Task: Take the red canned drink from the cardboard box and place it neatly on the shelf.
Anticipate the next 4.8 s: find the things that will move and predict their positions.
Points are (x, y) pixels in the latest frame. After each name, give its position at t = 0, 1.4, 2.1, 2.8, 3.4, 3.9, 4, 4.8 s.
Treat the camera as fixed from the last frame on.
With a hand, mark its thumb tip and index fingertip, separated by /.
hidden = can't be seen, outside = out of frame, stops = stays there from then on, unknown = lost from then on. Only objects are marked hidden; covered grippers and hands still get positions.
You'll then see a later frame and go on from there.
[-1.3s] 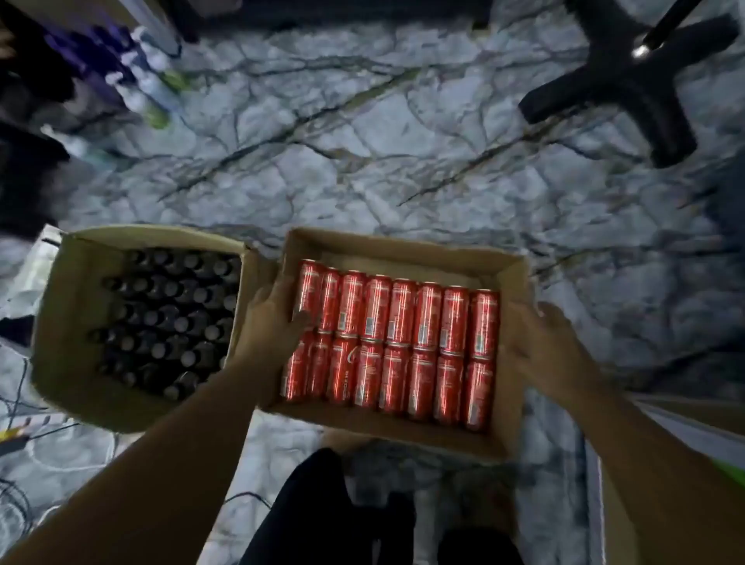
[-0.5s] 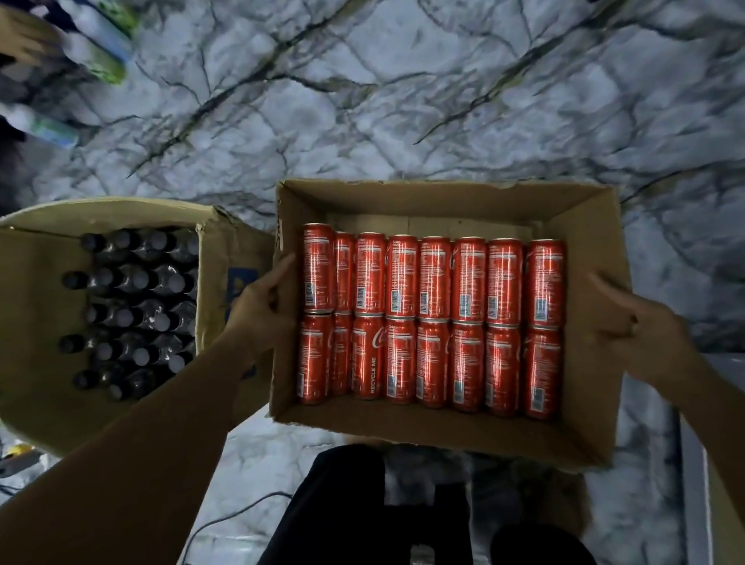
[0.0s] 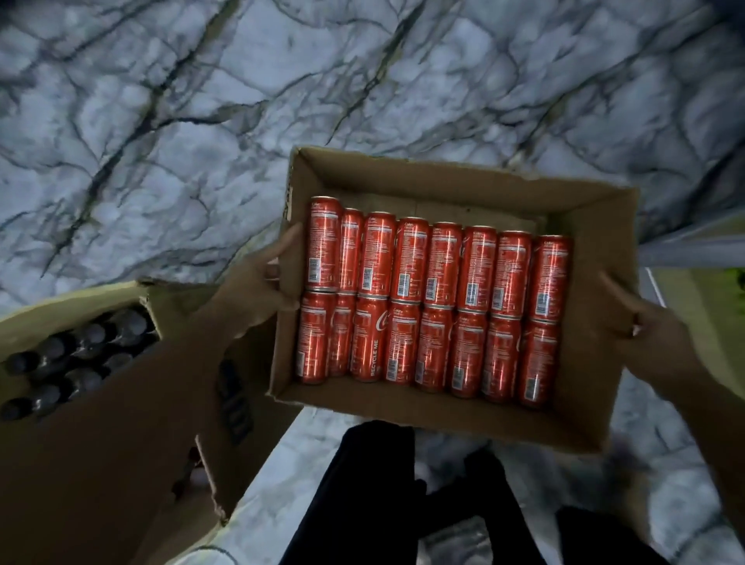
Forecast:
cardboard box of red cans: (448, 298) (656, 501) outside outside stops
red cola can: (477, 269) (477, 269) (477, 269) (477, 269) (477, 269) (639, 491) (650, 500) outside
red cola can: (511, 274) (511, 274) (511, 274) (511, 274) (511, 274) (665, 535) (677, 546) outside
left hand: (296, 312)/(297, 226) (577, 393)/(653, 369) (633, 424)/(686, 400) (690, 499)/outside outside outside/(743, 538) outside outside
right hand: (602, 335)/(604, 272) outside outside outside outside outside outside outside

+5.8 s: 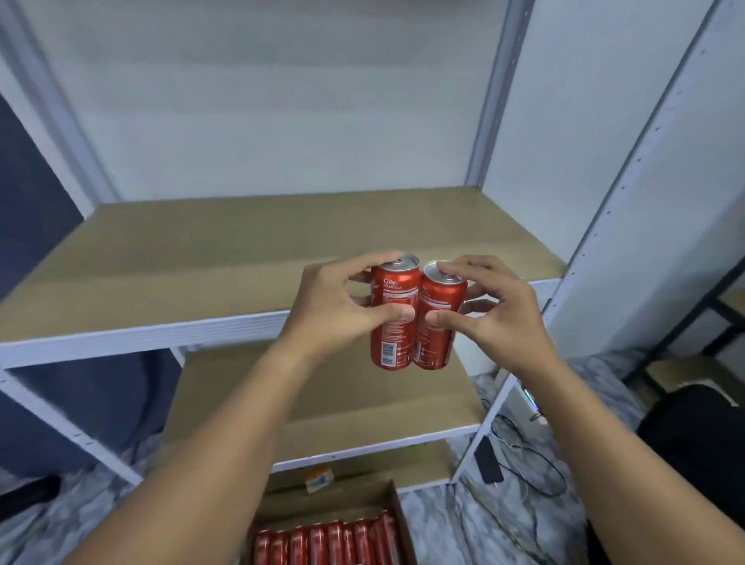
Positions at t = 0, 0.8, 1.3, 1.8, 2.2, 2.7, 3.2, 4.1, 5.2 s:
red cola can: (395, 312) (467, 230) (461, 215) (450, 179) (448, 169) (446, 161) stops
red cola can: (438, 316) (498, 231) (490, 223) (472, 184) (469, 171) (470, 165) stops
left hand: (412, 311)/(406, 255) (481, 229)/(476, 183) (463, 241)/(456, 174) (452, 200)/(441, 146) (448, 189)/(436, 138) (437, 197)/(427, 171) (390, 276)/(392, 263) (307, 531)/(305, 517) (325, 547)/(321, 522)
right hand: (430, 318)/(440, 267) (495, 225)/(512, 173) (479, 241)/(514, 175) (469, 196)/(489, 146) (465, 184)/(486, 134) (471, 191)/(491, 155) (432, 276)/(436, 244) (325, 529)/(330, 517) (335, 555)/(337, 527)

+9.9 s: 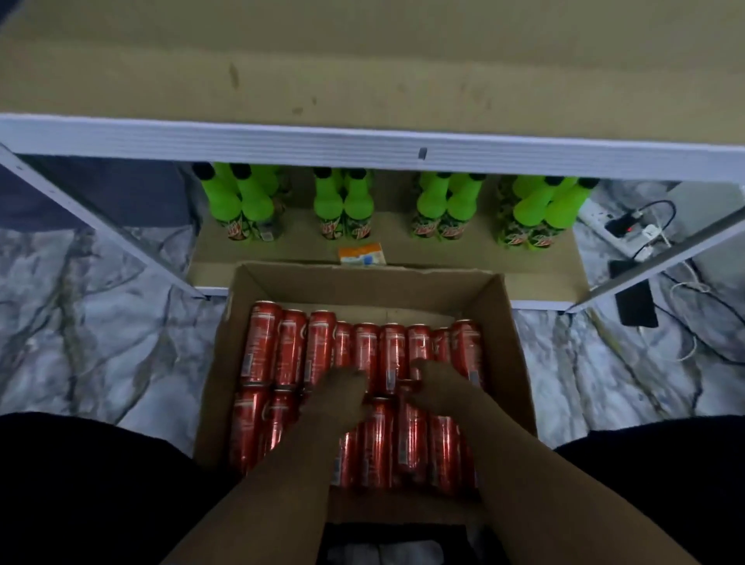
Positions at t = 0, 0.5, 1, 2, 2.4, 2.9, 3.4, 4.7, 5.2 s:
red cola can: (412, 431) (412, 431) (409, 449) hidden hidden hidden hidden hidden hidden
left hand: (374, 410)/(369, 383) (361, 434)/(363, 396) (362, 414)/(362, 384) unknown
right hand: (402, 393)/(403, 377) (406, 429)/(408, 383) (402, 422)/(398, 394) unknown

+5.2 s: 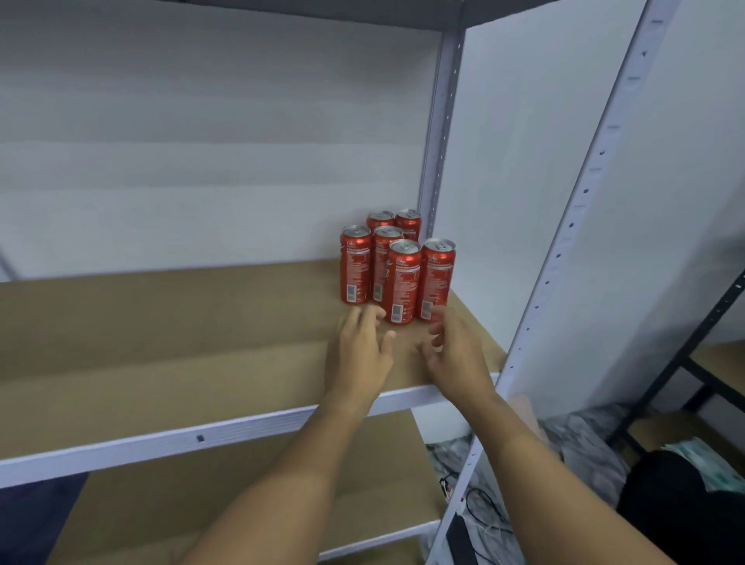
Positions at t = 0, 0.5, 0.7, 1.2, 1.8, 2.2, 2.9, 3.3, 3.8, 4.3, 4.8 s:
red cola can: hidden hidden hidden outside outside outside outside outside (247, 394) (262, 324) (268, 321)
red cola can: hidden hidden hidden outside outside outside outside outside (294, 393) (303, 321) (310, 317)
left hand: (390, 333)/(384, 318) (289, 533)/(293, 517) outside outside outside outside outside (242, 561)/(244, 509) (239, 379)/(231, 328) (264, 313)/(248, 271) (260, 338)/(235, 267)
right hand: (422, 342)/(428, 309) (327, 514)/(333, 469) outside outside outside outside outside (264, 560)/(266, 520) (256, 382)/(271, 332) (277, 312)/(286, 278) (286, 335)/(311, 266)

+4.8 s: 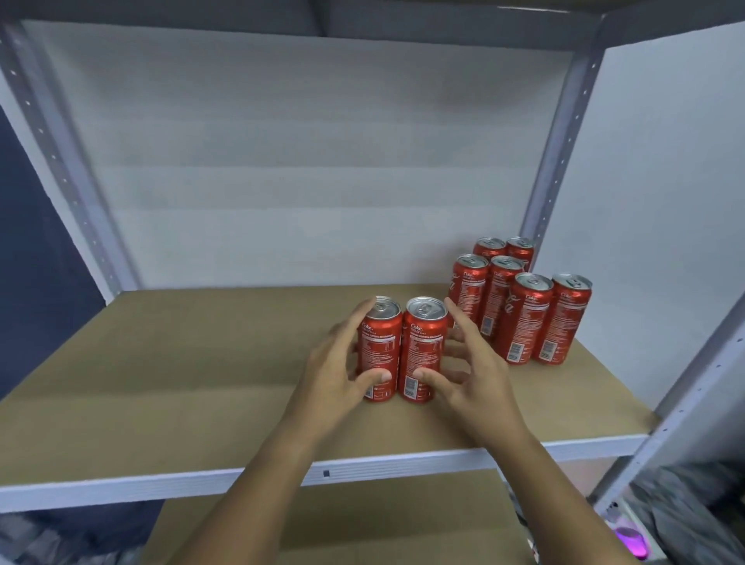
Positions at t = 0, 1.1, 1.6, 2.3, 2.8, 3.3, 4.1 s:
red cola can: (380, 350) (365, 277) (366, 271) stops
red cola can: (423, 350) (393, 276) stops
left hand: (388, 373)/(373, 299) (367, 293)/(358, 237) (341, 364)/(334, 340) outside unknown
right hand: (417, 373)/(448, 302) (388, 289)/(411, 239) (373, 361)/(378, 337) outside unknown

